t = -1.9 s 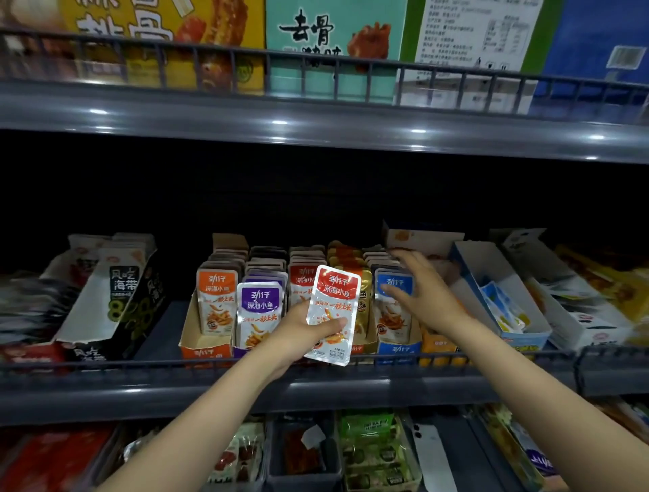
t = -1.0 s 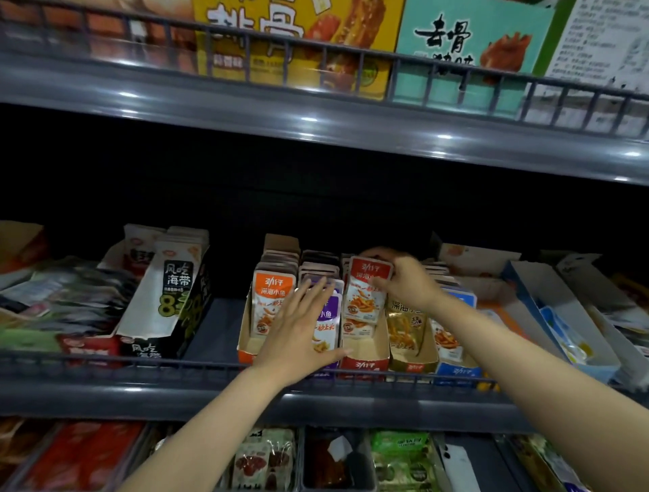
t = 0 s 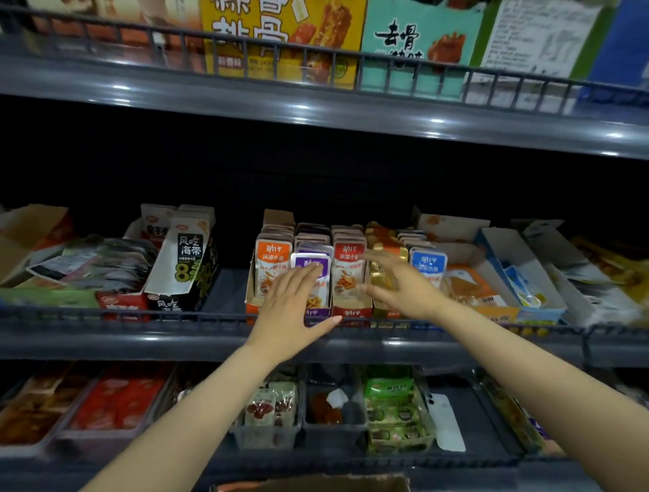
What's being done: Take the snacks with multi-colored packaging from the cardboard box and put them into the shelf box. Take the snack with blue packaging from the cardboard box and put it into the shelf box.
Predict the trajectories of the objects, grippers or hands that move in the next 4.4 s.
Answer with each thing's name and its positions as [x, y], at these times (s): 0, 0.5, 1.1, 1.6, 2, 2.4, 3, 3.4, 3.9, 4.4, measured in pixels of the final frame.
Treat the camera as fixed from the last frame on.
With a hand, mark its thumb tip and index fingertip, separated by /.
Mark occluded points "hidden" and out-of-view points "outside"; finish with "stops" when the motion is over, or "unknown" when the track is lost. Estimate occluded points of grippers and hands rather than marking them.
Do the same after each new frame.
bunch of blue-topped snack packets: hidden outside outside outside outside outside outside outside outside [310, 485]
left hand: [343, 316]/[320, 259] [302, 457]/[289, 407] outside outside outside outside outside outside [281, 460]/[297, 469] [292, 440]/[304, 448]
right hand: [360, 285]/[359, 251] [361, 459]/[358, 410] outside outside outside outside outside outside [349, 480]/[353, 456] [320, 467]/[314, 450]

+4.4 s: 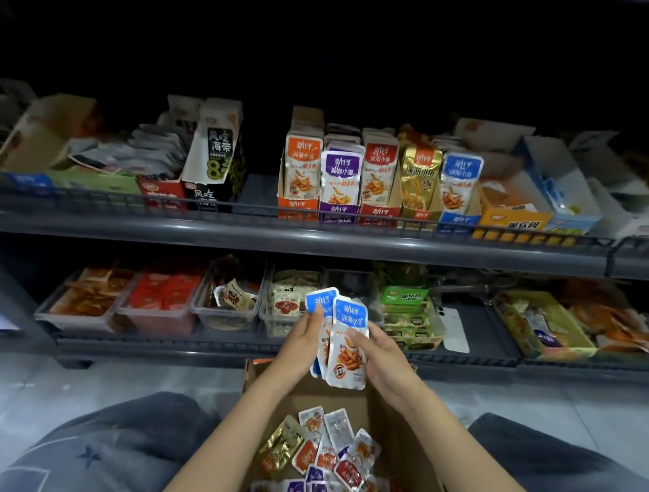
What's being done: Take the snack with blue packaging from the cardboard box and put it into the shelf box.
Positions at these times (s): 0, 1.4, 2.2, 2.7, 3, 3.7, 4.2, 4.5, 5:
bunch of blue-topped snack packets: [340, 340] [357, 293] [405, 278] [432, 239] [471, 196] [464, 182] [460, 190] [464, 188] [463, 186]
left hand: [323, 310]/[333, 316] [347, 295]/[338, 264] [411, 289]/[404, 269] [427, 251]/[429, 246] [464, 208]/[464, 201] [451, 207]/[445, 166] [452, 209]/[447, 168] [448, 201]/[438, 163] [405, 230]/[390, 189]
right hand: [347, 332]/[341, 321] [369, 270]/[346, 269] [412, 254]/[417, 239] [442, 222]/[449, 186] [477, 198]/[481, 160] [465, 183]/[471, 138] [458, 193]/[460, 146] [467, 185]/[473, 137] [434, 245]/[433, 195]

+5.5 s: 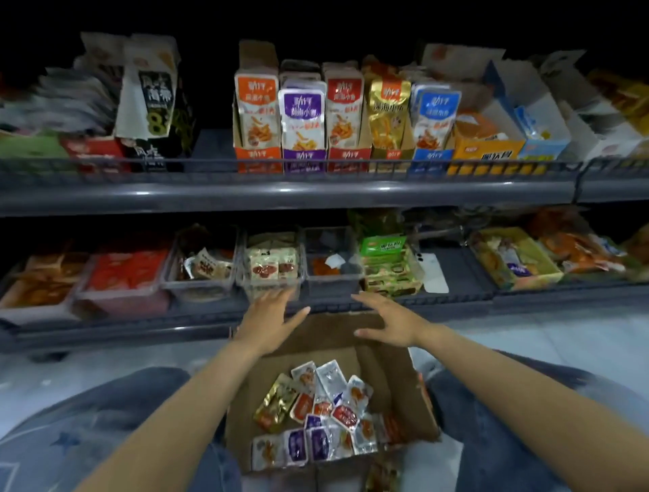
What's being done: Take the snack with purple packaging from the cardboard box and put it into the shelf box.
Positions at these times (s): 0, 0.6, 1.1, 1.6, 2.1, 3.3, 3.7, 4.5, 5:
bunch of purple-topped snack packets: [330, 442] [330, 442] [330, 442] [327, 447] [324, 392] [326, 221] [316, 167] [320, 78] [304, 111]
left hand: [309, 307]/[295, 283] [292, 375]/[280, 366] [310, 404]/[302, 412] [319, 444]/[314, 436] [321, 376]/[313, 384] [328, 238]/[328, 228] [307, 180]/[317, 182] [286, 102]/[287, 90] [301, 143]/[282, 99]
right hand: [353, 330]/[353, 292] [351, 391]/[356, 373] [356, 418]/[361, 409] [343, 450]/[343, 438] [332, 399]/[335, 400] [329, 206]/[353, 159] [330, 152]/[331, 128] [329, 85]/[340, 27] [312, 113]/[302, 61]

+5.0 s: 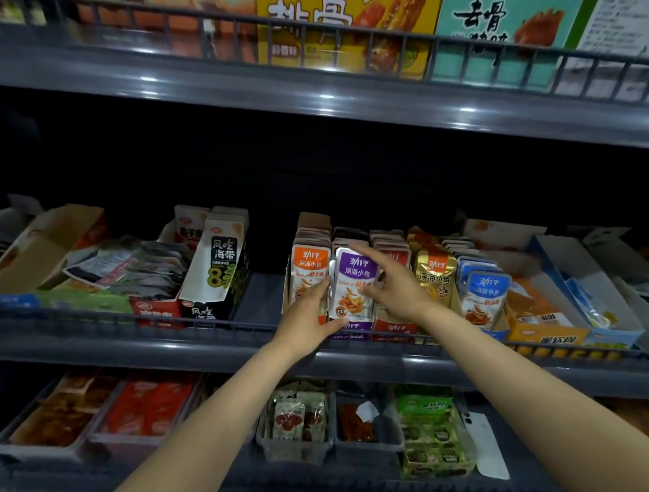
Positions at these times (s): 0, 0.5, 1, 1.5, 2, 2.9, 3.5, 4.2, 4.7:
left hand: [348, 315]/[334, 270] [350, 316]/[336, 273] [348, 313]/[331, 267] [338, 456]/[327, 401] outside outside outside outside outside
right hand: [361, 286]/[355, 242] [352, 301]/[347, 254] [371, 300]/[370, 252] [379, 461]/[376, 400] outside outside outside outside outside

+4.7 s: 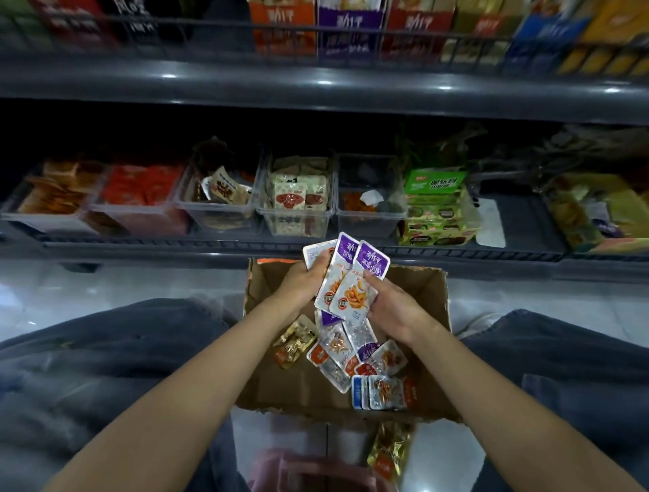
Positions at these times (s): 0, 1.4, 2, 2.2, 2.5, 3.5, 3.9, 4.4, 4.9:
bunch of purple-topped snack packets: [348, 278] [354, 204] [329, 79] [325, 12] outside outside stops
left hand: [328, 250]/[339, 268] [349, 215]/[345, 192] [319, 100]/[324, 79] [316, 40]/[320, 19] outside outside outside [352, 57]/outside [317, 274]/[302, 243]
right hand: [360, 273]/[349, 272] [358, 178]/[393, 152] [324, 49]/[348, 7] [323, 28]/outside outside outside outside [398, 56]/outside [375, 284]/[379, 240]

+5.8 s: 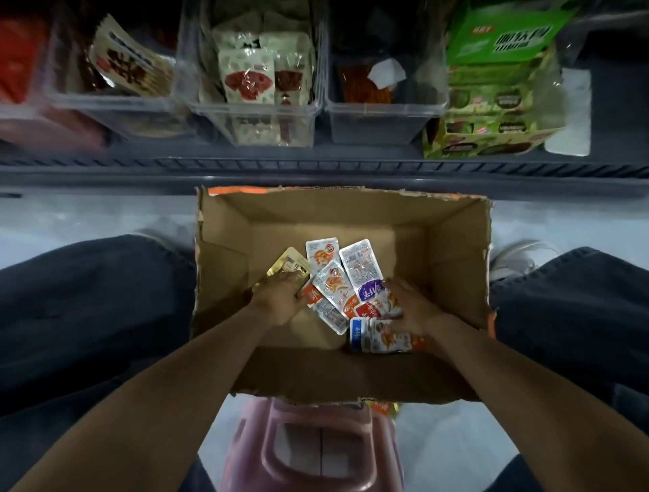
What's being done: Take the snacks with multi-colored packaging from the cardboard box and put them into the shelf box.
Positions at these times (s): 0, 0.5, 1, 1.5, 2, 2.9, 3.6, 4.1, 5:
bunch of orange-topped snack packets: [396, 337] [375, 330] [343, 283] [301, 235] hidden hidden hidden hidden hidden
small stack of blue-topped snack packets: [362, 335] [347, 327] [306, 242] [211, 171] outside hidden hidden hidden hidden
left hand: [312, 290]/[297, 268] [314, 287]/[303, 277] [345, 247]/[346, 247] [282, 160]/[292, 164] [64, 33]/[121, 14] unknown
right hand: [385, 330]/[385, 279] [370, 337]/[370, 321] [327, 272]/[329, 267] [321, 227]/[338, 192] unknown

